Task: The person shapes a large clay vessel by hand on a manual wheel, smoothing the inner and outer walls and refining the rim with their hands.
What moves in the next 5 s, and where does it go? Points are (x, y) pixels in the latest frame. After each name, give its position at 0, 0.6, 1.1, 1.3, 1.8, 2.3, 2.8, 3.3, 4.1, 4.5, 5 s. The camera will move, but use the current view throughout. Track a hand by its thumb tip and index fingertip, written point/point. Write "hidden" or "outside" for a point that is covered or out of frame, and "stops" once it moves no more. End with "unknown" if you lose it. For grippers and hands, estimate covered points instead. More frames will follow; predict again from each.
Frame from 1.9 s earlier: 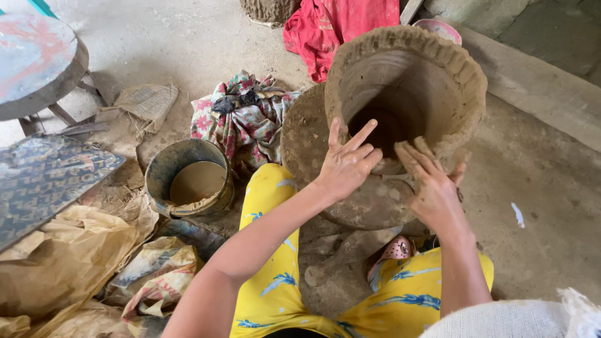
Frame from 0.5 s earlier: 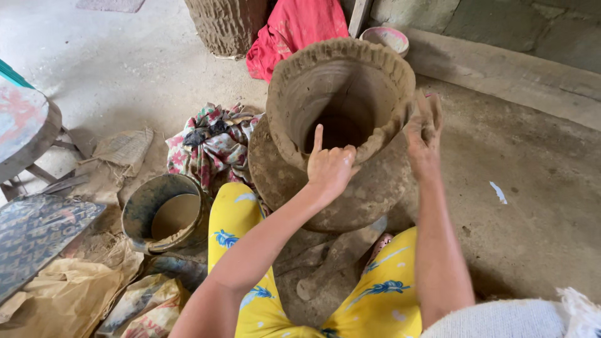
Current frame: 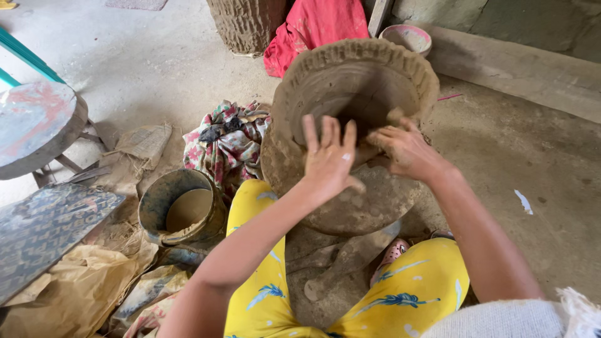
large clay vessel: (355, 103) (353, 109) (362, 105) (368, 102) (375, 96) (376, 97) (369, 96) (363, 97) (370, 89) (371, 113) (362, 101)
round manual pottery wheel: (340, 178) (349, 183) (358, 181) (361, 176) (368, 172) (364, 174) (356, 176) (350, 177) (349, 171) (350, 193) (318, 199)
left hand: (361, 172)/(352, 132) (373, 169)/(359, 118) (375, 166)/(370, 115) (364, 152)/(370, 139) (334, 139)/(351, 127) (344, 142)/(364, 135) (361, 155)/(368, 142) (347, 163)/(366, 146) (317, 103)/(297, 73) (311, 62)/(304, 58) (278, 33)/(284, 32)
right hand: (386, 161)/(362, 135) (382, 177)/(377, 113) (385, 176)/(383, 120) (391, 152)/(379, 132) (396, 156)/(389, 133) (406, 164)/(400, 134) (403, 171)/(389, 140) (389, 173)/(378, 144) (395, 179)/(381, 150) (425, 108)/(437, 101) (467, 57)/(445, 77)

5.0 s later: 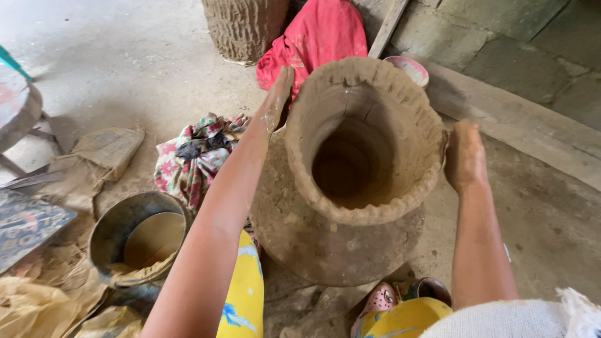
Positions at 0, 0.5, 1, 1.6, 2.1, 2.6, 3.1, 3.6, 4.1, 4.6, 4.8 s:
large clay vessel: (363, 143) (364, 165) (369, 174) (377, 183) (382, 185) (386, 189) (383, 180) (387, 178) (385, 178) (392, 178) (399, 184)
round manual pottery wheel: (336, 225) (336, 225) (336, 225) (336, 225) (336, 225) (336, 225) (336, 225) (336, 225) (336, 225) (301, 206) (315, 219)
left hand: (287, 66)/(293, 65) (298, 57)/(310, 66) (310, 62)/(326, 66) (339, 75)/(353, 85) (340, 78)/(354, 86) (319, 97)/(328, 96) (315, 109)/(326, 107) (314, 98)/(336, 108) (298, 117)/(310, 113) (310, 140)/(315, 133) (317, 142)/(325, 134)
right hand: (472, 116)/(447, 130) (476, 115)/(450, 120) (399, 118)/(397, 113) (347, 112)/(353, 112) (359, 123)/(365, 122) (370, 120)/(378, 123) (372, 130)/(368, 114) (393, 148)/(387, 118) (400, 154)/(401, 117) (406, 186)/(402, 167) (391, 135)/(395, 136)

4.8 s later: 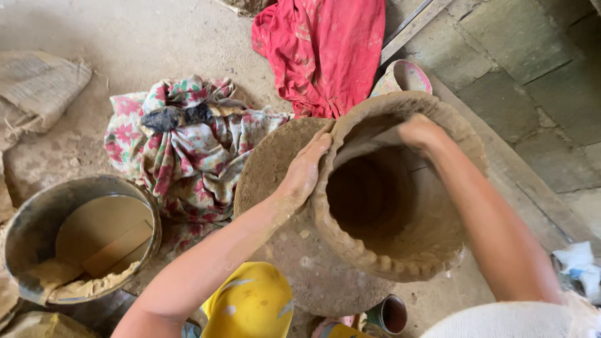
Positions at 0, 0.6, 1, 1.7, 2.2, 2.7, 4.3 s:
large clay vessel: (399, 188) (446, 178) (445, 178) (428, 180) (422, 198) (358, 178) (303, 199)
round manual pottery wheel: (315, 235) (336, 226) (359, 239) (355, 247) (366, 275) (326, 260) (338, 279)
left hand: (325, 138)/(331, 124) (381, 172)/(366, 124) (343, 171)/(336, 112) (349, 113)/(356, 110) (404, 158)/(352, 107) (408, 265)/(405, 219) (361, 106)/(336, 101)
right hand: (399, 130)/(402, 130) (395, 248)/(386, 207) (357, 249)/(398, 200) (500, 286)/(499, 282) (541, 266)/(509, 236) (457, 185)/(428, 163) (416, 116)/(381, 115)

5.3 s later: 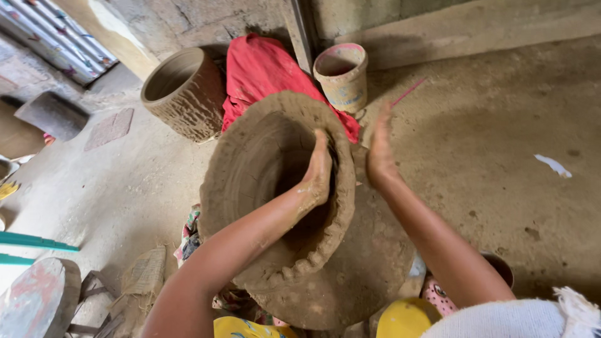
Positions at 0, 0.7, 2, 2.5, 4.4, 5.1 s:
large clay vessel: (278, 190) (279, 182) (320, 130) (397, 117) (382, 113) (371, 124)
round manual pottery wheel: (338, 263) (335, 254) (336, 220) (364, 194) (355, 200) (348, 210)
left hand: (318, 131)/(346, 138) (326, 146)/(352, 146) (361, 158)/(383, 170) (345, 206)/(367, 169) (300, 127)/(300, 113) (302, 129)/(296, 118)
right hand: (391, 118)/(372, 113) (358, 150)/(375, 130) (408, 191)/(444, 181) (364, 225)/(400, 200) outside (361, 232)/(380, 188)

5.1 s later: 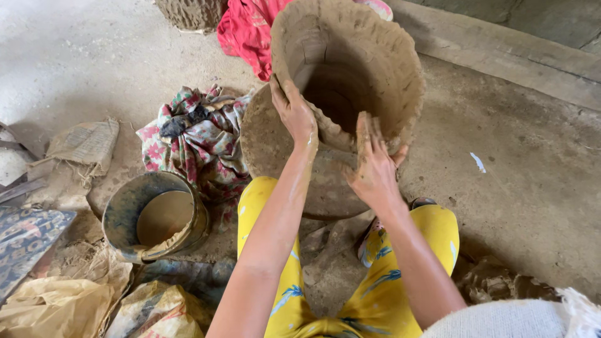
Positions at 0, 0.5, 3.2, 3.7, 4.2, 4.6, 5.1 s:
large clay vessel: (346, 75) (340, 67) (349, 98) stops
round manual pottery wheel: (324, 158) (323, 149) (339, 165) stops
thick coil of wet clay: hidden hidden outside outside outside (459, 260) (410, 231)
right hand: (348, 167)/(366, 125) (371, 151)/(421, 107) outside outside outside (425, 271)/(433, 243) (396, 227)/(399, 215)

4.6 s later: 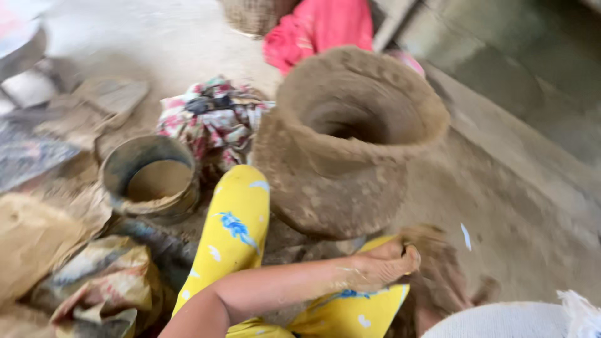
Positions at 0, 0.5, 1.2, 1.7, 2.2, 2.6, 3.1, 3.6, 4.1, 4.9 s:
large clay vessel: (360, 113) (360, 113) (360, 113) (360, 113) (360, 113) (360, 113) (360, 113) (360, 113) (360, 113) (398, 110)
thick coil of wet clay: (427, 255) (392, 226) (366, 223) (349, 211) (345, 179) (327, 127) (304, 131) (380, 92) (322, 116) (322, 126)
left hand: (421, 255)/(418, 222) (375, 252)/(369, 199) (346, 235)/(352, 210) (340, 197)/(348, 189) (337, 147)/(346, 146) (305, 118)/(321, 107) (291, 115)/(303, 114) (332, 90)/(356, 72) (294, 91)/(317, 92) (290, 103)/(310, 100)
right hand: (399, 263)/(408, 242) (382, 221)/(386, 212) (366, 227)/(373, 194) (342, 225)/(363, 190) (337, 192)/(348, 175) (328, 135)/(333, 125) (298, 144)/(316, 127) (393, 101)/(393, 98) (328, 139)/(343, 115) (332, 167)/(350, 125)

